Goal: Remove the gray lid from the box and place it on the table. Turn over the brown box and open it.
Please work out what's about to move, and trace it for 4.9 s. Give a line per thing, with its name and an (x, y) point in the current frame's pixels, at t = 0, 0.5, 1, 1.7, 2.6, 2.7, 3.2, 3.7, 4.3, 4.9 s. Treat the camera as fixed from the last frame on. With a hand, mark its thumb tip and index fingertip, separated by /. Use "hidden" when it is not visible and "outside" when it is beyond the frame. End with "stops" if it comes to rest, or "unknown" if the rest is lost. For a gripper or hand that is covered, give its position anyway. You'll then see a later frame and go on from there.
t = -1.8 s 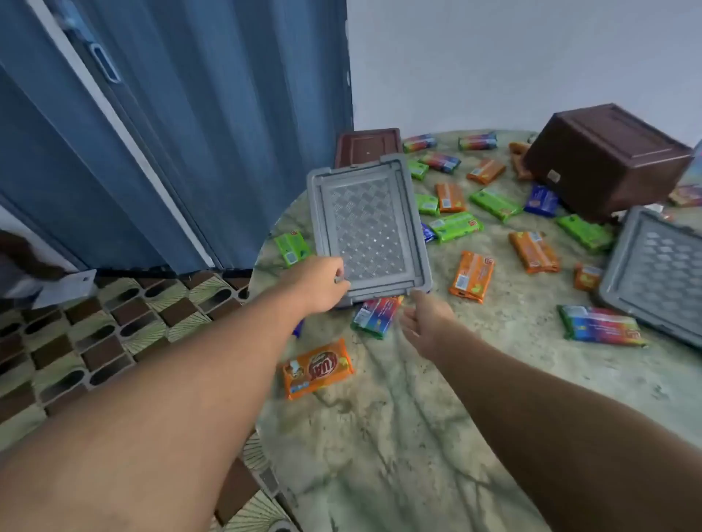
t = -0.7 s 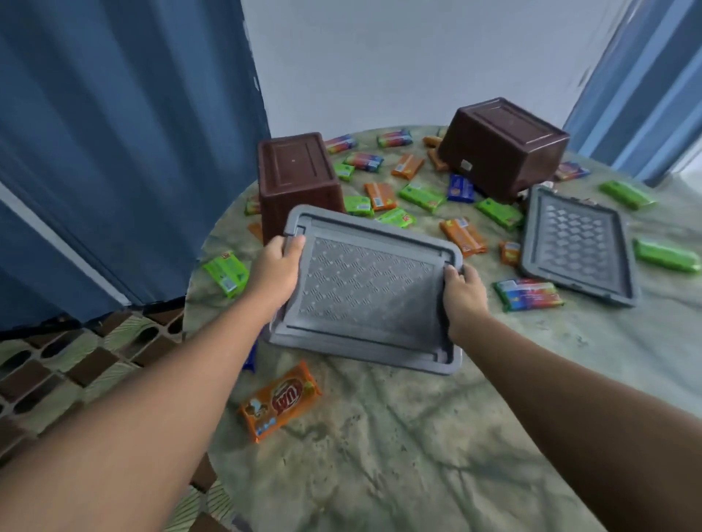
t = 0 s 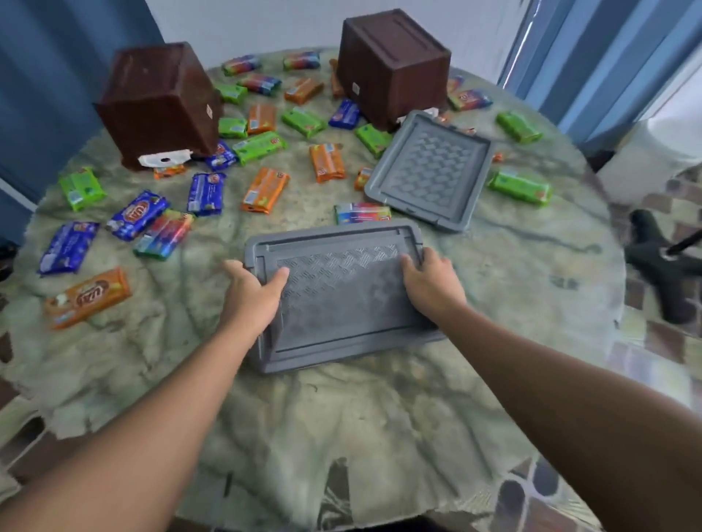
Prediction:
gray plastic lid: (342, 293) (436, 330) (474, 309) (442, 275) stops
brown plastic box: (161, 105) (161, 105) (161, 105) (161, 105) (161, 105) (161, 105) (153, 105) (160, 114) (128, 74) (164, 209)
left hand: (286, 267)/(248, 268) (380, 303)/(328, 294) (423, 285)/(374, 278) (241, 226)/(221, 234) (58, 102)/(52, 111) (65, 88)/(56, 98) (103, 41)/(102, 36) (140, 56)/(137, 55) outside (37, 132)/(81, 143)
right hand: (405, 255)/(418, 258) (474, 294)/(505, 274) (514, 272)/(542, 256) (315, 236)/(337, 220) (168, 159)/(178, 165) (160, 147)/(155, 154) (149, 109)/(157, 123) (153, 107)/(136, 107) (191, 109)/(157, 104) (272, 186)/(253, 203)

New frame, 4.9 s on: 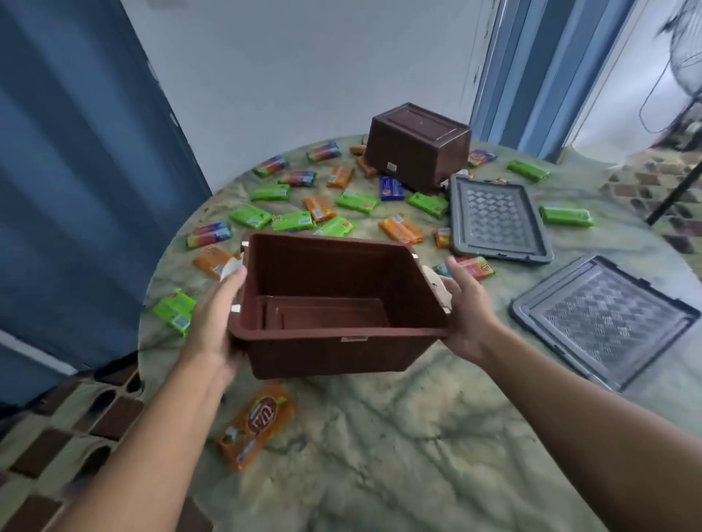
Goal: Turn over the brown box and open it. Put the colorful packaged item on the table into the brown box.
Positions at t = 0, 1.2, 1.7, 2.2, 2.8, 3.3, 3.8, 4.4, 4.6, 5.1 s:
brown plastic box: (335, 307) (394, 405) (401, 411) (412, 429) stops
orange KUAT packet: (257, 423) hidden hidden hidden (274, 394) (269, 366) (289, 338) (376, 422) (374, 421) (383, 426)
rainbow KUAT packet: (293, 335) (293, 335) (293, 335) (293, 335) (292, 347) (289, 344) (312, 316) (394, 398) stops
left hand: (242, 265)/(261, 265) (288, 435)/(249, 447) (325, 383)/(294, 392) (295, 363)/(290, 399) (254, 405)/(251, 385) (292, 396)/(250, 359) (315, 359)/(269, 341) (386, 454)/(357, 409) (381, 444)/(358, 419) (401, 442)/(367, 415)
right hand: (445, 261)/(418, 280) (428, 322)/(437, 313) (394, 328)/(371, 310) (372, 322)/(354, 325) (321, 337)/(269, 338) (306, 354)/(276, 328) (315, 344)/(310, 302) (415, 430)/(385, 385) (409, 423)/(371, 385) (409, 422)/(390, 387)

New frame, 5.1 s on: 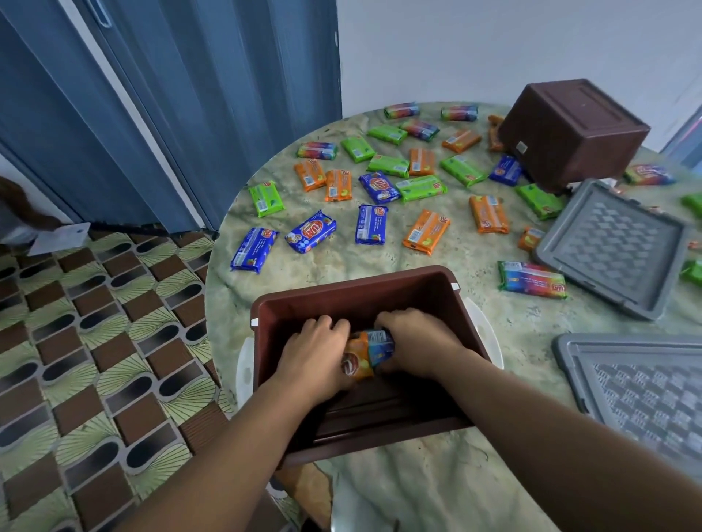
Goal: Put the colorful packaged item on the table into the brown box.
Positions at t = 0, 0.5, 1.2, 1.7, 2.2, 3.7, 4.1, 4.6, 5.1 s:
brown plastic box: (364, 366) (364, 366) (364, 366) (364, 366) (364, 366) (364, 366) (364, 366) (369, 362) (318, 316)
orange KUAT packet: (354, 356) (340, 371) (348, 347) (347, 347) (348, 347) (348, 346) (347, 343) (278, 297) (278, 297)
rainbow KUAT packet: (381, 347) (378, 345) (378, 347) (372, 333) (377, 343) (373, 342) (370, 342) (327, 294) (327, 294)
left hand: (359, 375)/(345, 338) (302, 368)/(303, 340) (338, 354)/(338, 339) (338, 357)/(335, 342) (333, 352)/(334, 345) (336, 356)/(335, 343) (354, 350)/(339, 338) (317, 303)/(299, 284) (284, 266)/(271, 244)
right hand: (378, 368)/(381, 333) (373, 366)/(378, 329) (379, 368)/(377, 328) (373, 322)/(367, 317) (374, 370)/(374, 327) (384, 354)/(376, 333) (371, 341)/(372, 317) (377, 294)/(373, 269) (340, 261)/(335, 238)

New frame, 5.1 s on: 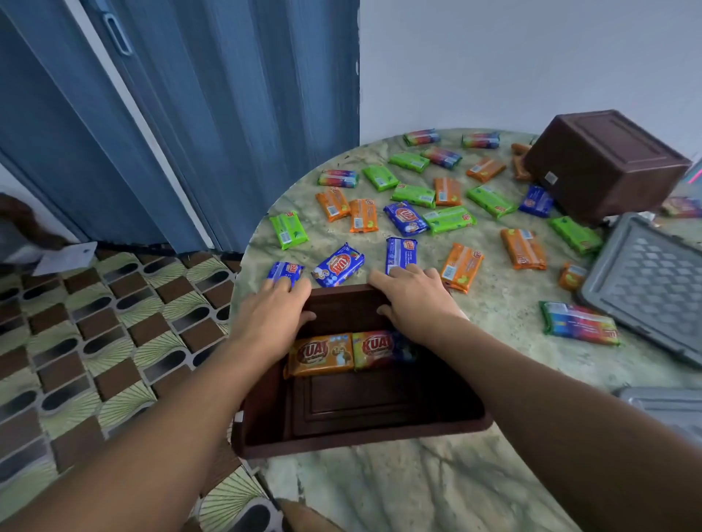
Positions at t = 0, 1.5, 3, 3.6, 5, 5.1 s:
brown plastic box: (360, 371) (325, 347) stops
blue KUAT packet: (284, 274) (286, 245) (313, 367) (299, 352) (316, 372) (317, 373)
blue KUAT packet: (339, 264) (314, 235) (348, 363) (352, 360) (349, 368) (350, 366)
left hand: (317, 310)/(303, 285) (304, 257)/(286, 257) (305, 354)/(310, 345) (285, 351)/(270, 296) (313, 394)/(317, 342) (313, 393)/(317, 345)
right hand: (377, 306)/(372, 281) (313, 260)/(322, 224) (357, 388)/(351, 326) (355, 386)/(354, 326) (342, 352)/(350, 326) (346, 387)/(351, 333)

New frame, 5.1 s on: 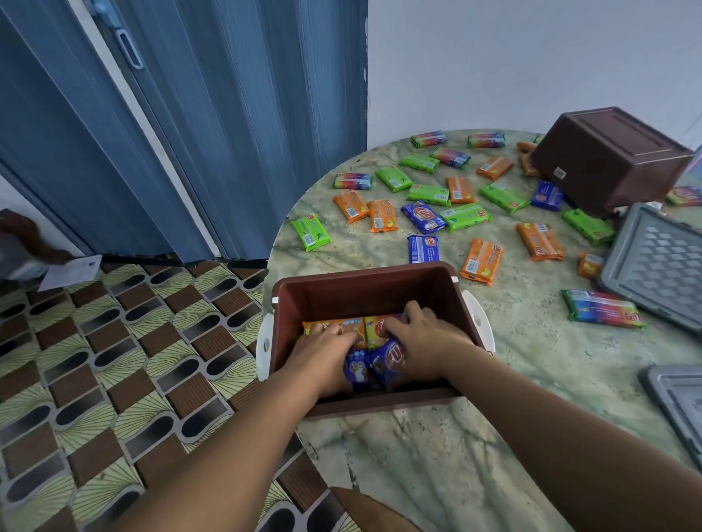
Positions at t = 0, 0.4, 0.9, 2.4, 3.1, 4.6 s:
brown plastic box: (371, 338) (371, 338) (371, 338) (342, 281) (335, 274) (335, 274)
blue KUAT packet: (355, 367) (355, 367) (354, 368) (312, 302) stops
blue KUAT packet: (387, 360) (387, 364) (386, 365) (360, 308) stops
green KUAT packet: (310, 231) (310, 231) (310, 231) (310, 231) hidden (343, 193)
orange KUAT packet: (382, 216) (382, 216) (382, 216) (382, 216) (382, 216) (382, 183)
left hand: (356, 385)/(355, 340) (354, 387)/(357, 343) (358, 387)/(357, 348) (315, 236)/(319, 221) (322, 198)/(319, 211) (338, 207)/(331, 179)
right hand: (388, 378)/(386, 327) (389, 380)/(381, 333) (386, 379)/(381, 337) (376, 237)/(376, 224) (368, 209)/(376, 227) (363, 193)/(396, 179)

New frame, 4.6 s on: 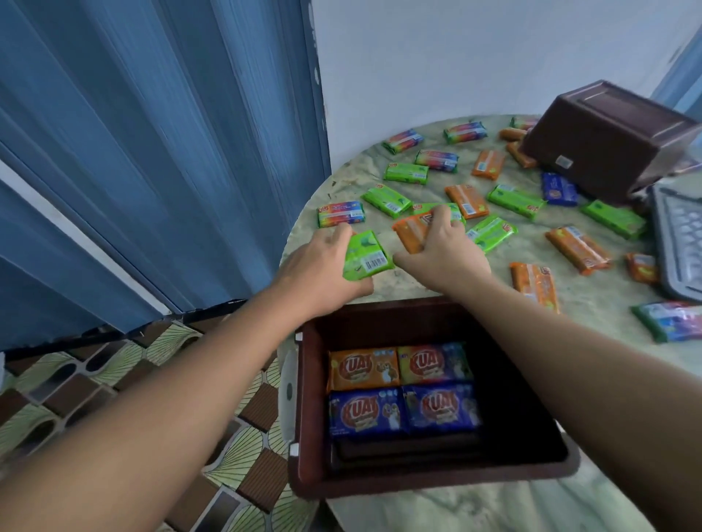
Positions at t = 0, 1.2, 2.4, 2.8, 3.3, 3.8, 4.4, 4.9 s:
brown plastic box: (419, 395) (419, 395) (419, 395) (419, 395) (419, 395) (415, 394) (382, 349) (375, 338)
green KUAT packet: (365, 255) (369, 342) (370, 354) (370, 354) (369, 352) (357, 326) stops
orange KUAT packet: (415, 231) (414, 358) (409, 351) (412, 352) (408, 352) (416, 340) stops
left hand: (375, 284)/(350, 243) (381, 339)/(378, 328) (367, 370)/(375, 359) (365, 371)/(378, 361) (359, 371)/(380, 359) (359, 338)/(334, 298) (346, 280)/(335, 259) (352, 267)/(345, 241)
right hand: (398, 252)/(431, 223) (430, 393)/(419, 332) (429, 354)/(423, 336) (420, 377)/(416, 334) (423, 374)/(404, 347) (427, 328)/(431, 293) (408, 290)/(411, 276) (407, 283)/(413, 269)

